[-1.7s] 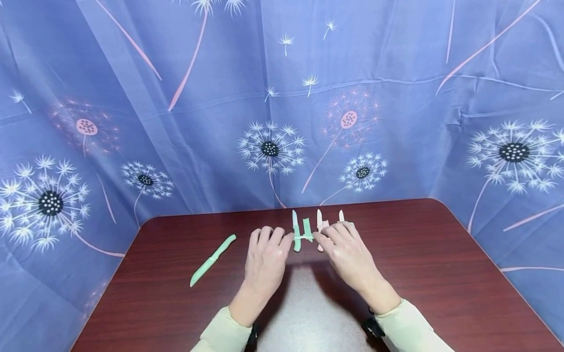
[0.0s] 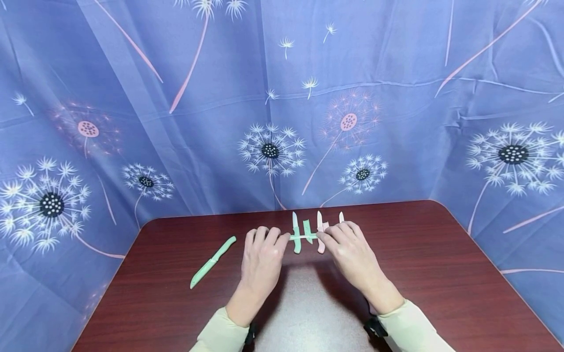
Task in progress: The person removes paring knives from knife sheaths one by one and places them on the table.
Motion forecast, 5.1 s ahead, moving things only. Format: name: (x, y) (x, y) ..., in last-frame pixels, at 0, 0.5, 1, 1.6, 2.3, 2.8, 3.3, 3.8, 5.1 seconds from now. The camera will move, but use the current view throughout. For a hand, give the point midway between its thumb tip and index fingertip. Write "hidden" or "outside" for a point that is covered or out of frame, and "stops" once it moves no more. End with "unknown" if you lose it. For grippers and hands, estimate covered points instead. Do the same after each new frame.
green-handled paring knife: (294, 238) (294, 237) (292, 236) (290, 236) (289, 234) (287, 232) (286, 233) (293, 237) (321, 275)
green knife sheath: (315, 236) (316, 235) (317, 234) (319, 233) (321, 231) (324, 230) (327, 230) (334, 233) (341, 265)
left hand: (288, 236) (287, 236) (284, 235) (282, 234) (280, 233) (278, 232) (279, 232) (289, 242) (324, 274)
right hand: (327, 238) (327, 237) (330, 235) (332, 234) (330, 234) (336, 232) (338, 232) (340, 236) (346, 257)

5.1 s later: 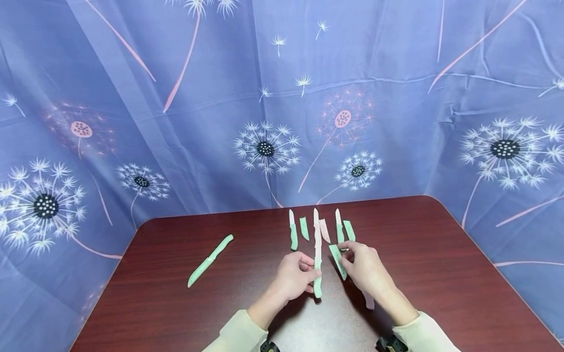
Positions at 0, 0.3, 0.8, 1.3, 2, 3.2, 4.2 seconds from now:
green-handled paring knife: (317, 272) (323, 277) (324, 277) (326, 275) (327, 275) (334, 276) (333, 288)
green knife sheath: (337, 261) (340, 268) (341, 270) (342, 271) (342, 272) (345, 274) (340, 279)
right hand: (342, 253) (343, 259) (345, 264) (343, 268) (344, 270) (345, 265) (341, 259)

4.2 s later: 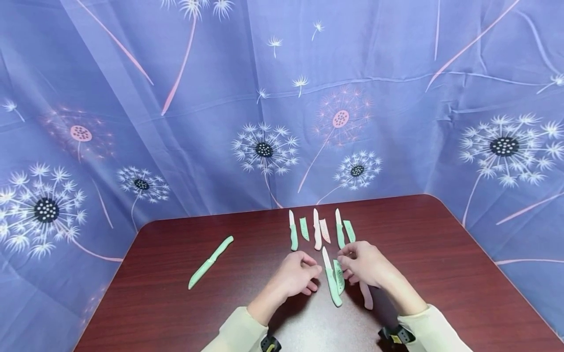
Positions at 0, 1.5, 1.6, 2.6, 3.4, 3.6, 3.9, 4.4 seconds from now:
green-handled paring knife: (214, 257) (214, 257) (214, 257) (214, 257) (222, 243) (223, 243) (223, 245) (215, 264)
green knife sheath: (199, 274) (199, 274) (199, 274) hidden hidden hidden hidden (220, 282)
left hand: (322, 268) (278, 246) (273, 244) (234, 240) (227, 247) (225, 246) (229, 248) (232, 246)
right hand: (341, 259) (313, 251) (310, 251) (292, 254) (281, 257) (277, 259) (270, 261) (260, 268)

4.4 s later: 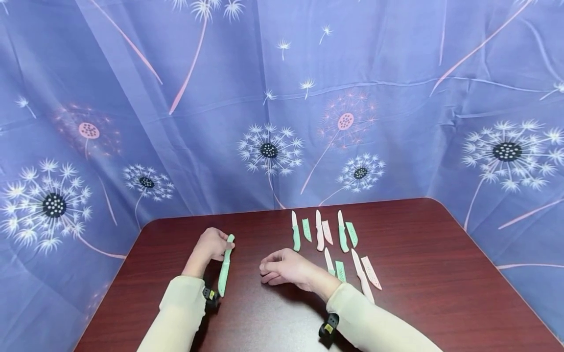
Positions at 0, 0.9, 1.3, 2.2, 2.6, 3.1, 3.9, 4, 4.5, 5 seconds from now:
green-handled paring knife: (227, 259) (238, 256) (240, 255) (258, 252) (270, 250) (285, 251) (298, 245) (299, 245) (300, 241) (302, 237)
green knife sheath: (223, 281) (243, 274) (248, 272) (269, 269) (281, 268) (298, 268) (311, 255) (312, 254) (312, 247) (311, 241)
left hand: (235, 245) (238, 243) (240, 240) (253, 234) (261, 235) (273, 237) (283, 241) (284, 241) (290, 243) (289, 240)
right hand: (264, 268) (246, 271) (250, 269) (269, 266) (281, 265) (298, 265) (313, 256) (314, 255) (316, 246) (315, 240)

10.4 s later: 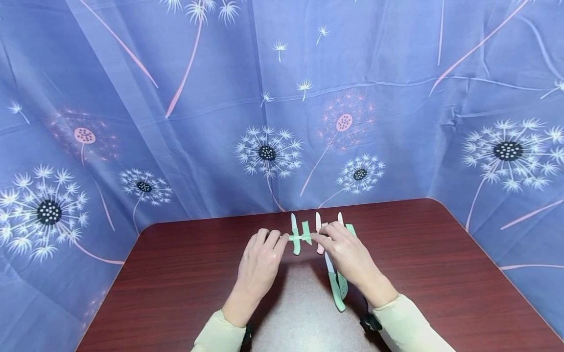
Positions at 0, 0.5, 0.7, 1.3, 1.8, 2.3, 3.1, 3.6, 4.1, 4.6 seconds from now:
green-handled paring knife: (294, 238) (293, 238) (292, 238) (289, 235) (287, 235) (284, 234) (280, 236) (278, 240) (282, 254) (287, 269)
green knife sheath: (310, 237) (311, 236) (312, 236) (315, 234) (318, 231) (324, 229) (328, 231) (325, 240) (322, 247) (317, 258)
left hand: (285, 237) (284, 237) (283, 236) (280, 235) (278, 234) (274, 235) (272, 240) (277, 247) (283, 260) (290, 276)
right hand: (323, 238) (325, 237) (324, 237) (327, 237) (327, 233) (333, 231) (334, 235) (328, 240) (326, 245) (321, 253)

